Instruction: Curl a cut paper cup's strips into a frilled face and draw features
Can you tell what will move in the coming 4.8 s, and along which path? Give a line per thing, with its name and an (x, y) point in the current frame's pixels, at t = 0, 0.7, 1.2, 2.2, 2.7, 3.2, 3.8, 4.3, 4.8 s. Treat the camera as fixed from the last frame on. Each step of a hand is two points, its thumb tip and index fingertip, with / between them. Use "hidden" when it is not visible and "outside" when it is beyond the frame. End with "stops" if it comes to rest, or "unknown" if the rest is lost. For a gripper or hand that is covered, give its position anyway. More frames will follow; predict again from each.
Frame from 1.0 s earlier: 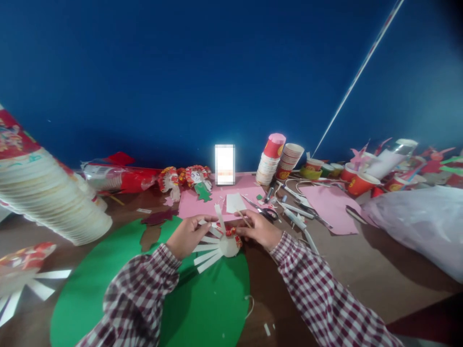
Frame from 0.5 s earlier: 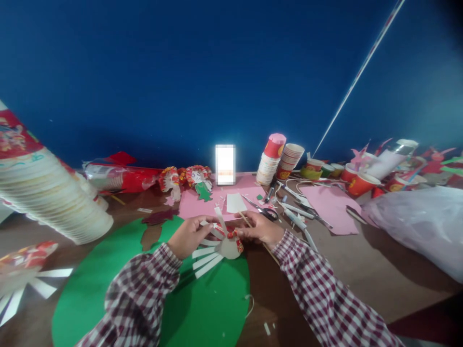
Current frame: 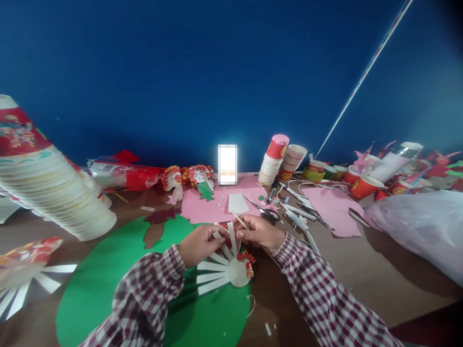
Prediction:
paper cup cut into strips: (237, 270) (235, 258) (234, 256) (239, 262) (235, 267) (227, 265) (221, 268) (221, 270) (222, 271)
thin wooden stick: (260, 242) (262, 247) (263, 252) (262, 250) (260, 256) (260, 243) (262, 228) (261, 227) (263, 234)
left hand: (229, 239)/(233, 241) (206, 211)/(208, 205) (229, 235)/(232, 234) (212, 208)/(218, 211) (231, 231)/(232, 228) (232, 229)/(228, 227) (229, 229)/(230, 224) (228, 223)/(230, 231) (231, 226)/(233, 230)
right hand: (237, 234)/(234, 224) (239, 225)/(241, 224) (238, 224)/(243, 225) (237, 227)/(239, 226) (234, 229)/(236, 229) (244, 215)/(236, 226) (240, 223)/(234, 222) (239, 224)/(233, 224) (236, 229)/(231, 223)

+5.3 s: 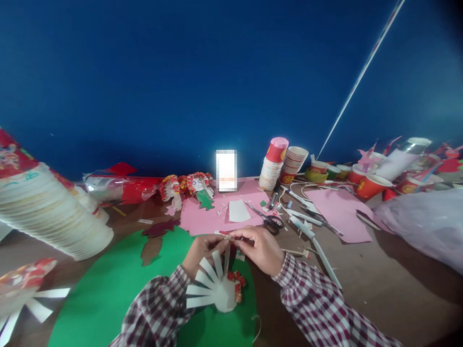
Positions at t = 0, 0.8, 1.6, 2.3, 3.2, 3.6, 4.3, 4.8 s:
left hand: (232, 241)/(234, 245) (227, 234)/(221, 255) (234, 242)/(228, 254) (234, 248)/(230, 253) (234, 252)/(232, 250) (235, 250)/(231, 254) (235, 252)/(230, 255) (233, 245)/(230, 254)
right hand: (237, 241)/(230, 235) (239, 240)/(228, 241) (237, 243)/(231, 243) stops

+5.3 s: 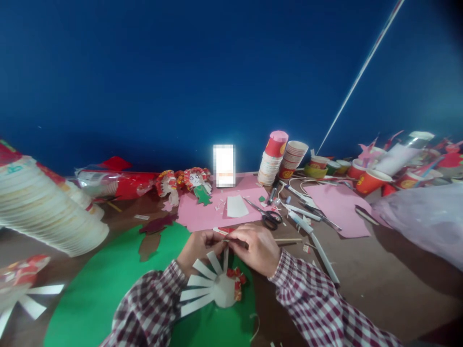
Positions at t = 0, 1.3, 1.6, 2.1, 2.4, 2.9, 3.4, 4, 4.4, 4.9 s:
paper cup cut into strips: (224, 288) (223, 280) (223, 280) (221, 277) (222, 277) (222, 280) (222, 277) (220, 276) (221, 273) (223, 273)

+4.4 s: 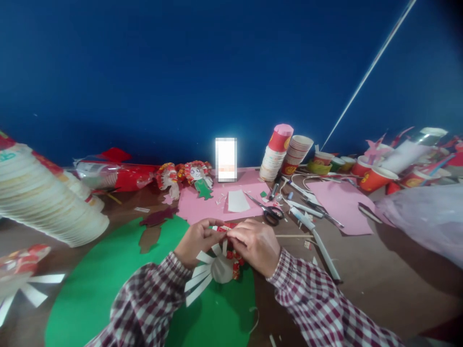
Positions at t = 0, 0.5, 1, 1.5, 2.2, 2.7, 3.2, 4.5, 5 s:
left hand: (228, 234)/(224, 224) (229, 237)/(222, 223) (228, 240)/(224, 226) (230, 236)/(231, 242) (229, 238)/(226, 247) (230, 243)/(226, 247) (230, 244)/(230, 240) (226, 239)/(222, 226) (226, 244)/(225, 231)
right hand: (232, 237)/(227, 237) (233, 239)/(225, 238) (232, 240)/(226, 240) (236, 236)/(229, 237) (231, 236)/(226, 233) (236, 235)/(230, 234) (234, 239)/(230, 238) (235, 235)/(237, 239) (234, 235)/(228, 227)

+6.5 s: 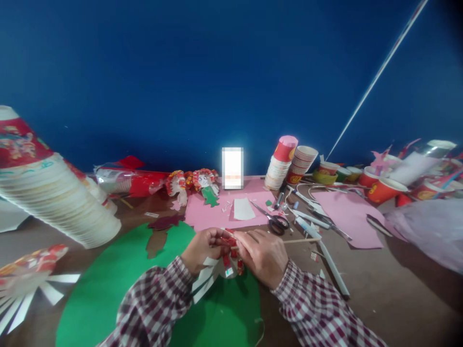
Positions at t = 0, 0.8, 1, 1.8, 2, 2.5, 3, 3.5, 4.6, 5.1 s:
paper cup cut into strips: (226, 264) (227, 265) (227, 264) (228, 263) (227, 260) (229, 256) (230, 261) (232, 258) (230, 273) (231, 266)
thin wooden stick: (275, 242) (273, 242) (273, 241) (274, 241) (278, 239) (267, 245) (259, 253) (266, 247) (263, 251) (267, 248)
left hand: (234, 252)/(231, 239) (234, 251)/(229, 240) (233, 250)/(229, 240) (232, 247)/(229, 236) (230, 245)/(228, 235) (232, 246)/(232, 241) (234, 240)/(237, 243) (198, 214)/(228, 221) (234, 240)/(231, 240) (232, 235)/(228, 237)
right hand: (241, 243)/(233, 234) (240, 242)/(233, 234) (240, 242)/(233, 234) (241, 240)/(236, 236) (246, 235)/(244, 234) (233, 253)/(233, 230) (235, 255)/(230, 252) (248, 246)/(244, 245) (240, 247)/(239, 248) (246, 247)/(243, 249)

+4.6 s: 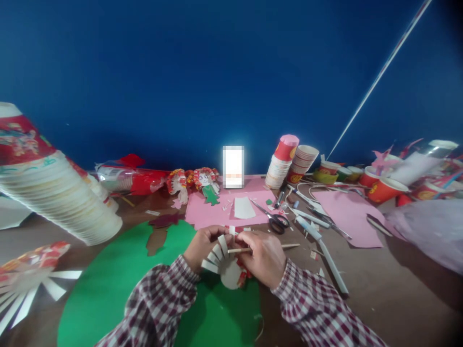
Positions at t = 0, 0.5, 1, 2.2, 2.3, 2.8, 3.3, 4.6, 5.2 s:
thin wooden stick: (263, 249) (268, 245) (265, 246) (270, 228) (268, 227) (267, 230) stops
left hand: (234, 237)/(231, 237) (232, 233)/(229, 234) (229, 229)/(226, 231) (227, 230)/(226, 228) (227, 230)/(227, 229) (229, 233)/(230, 228) (228, 228)/(228, 232) (228, 227)/(229, 237) (230, 229)/(229, 238)
right hand: (241, 244)/(240, 245) (247, 245)/(244, 247) (241, 251)/(240, 247) (241, 217)/(237, 217) (240, 220)/(236, 220) (238, 224)/(234, 224) (238, 228)/(233, 228) (237, 230)/(229, 231) (235, 232)/(231, 232)

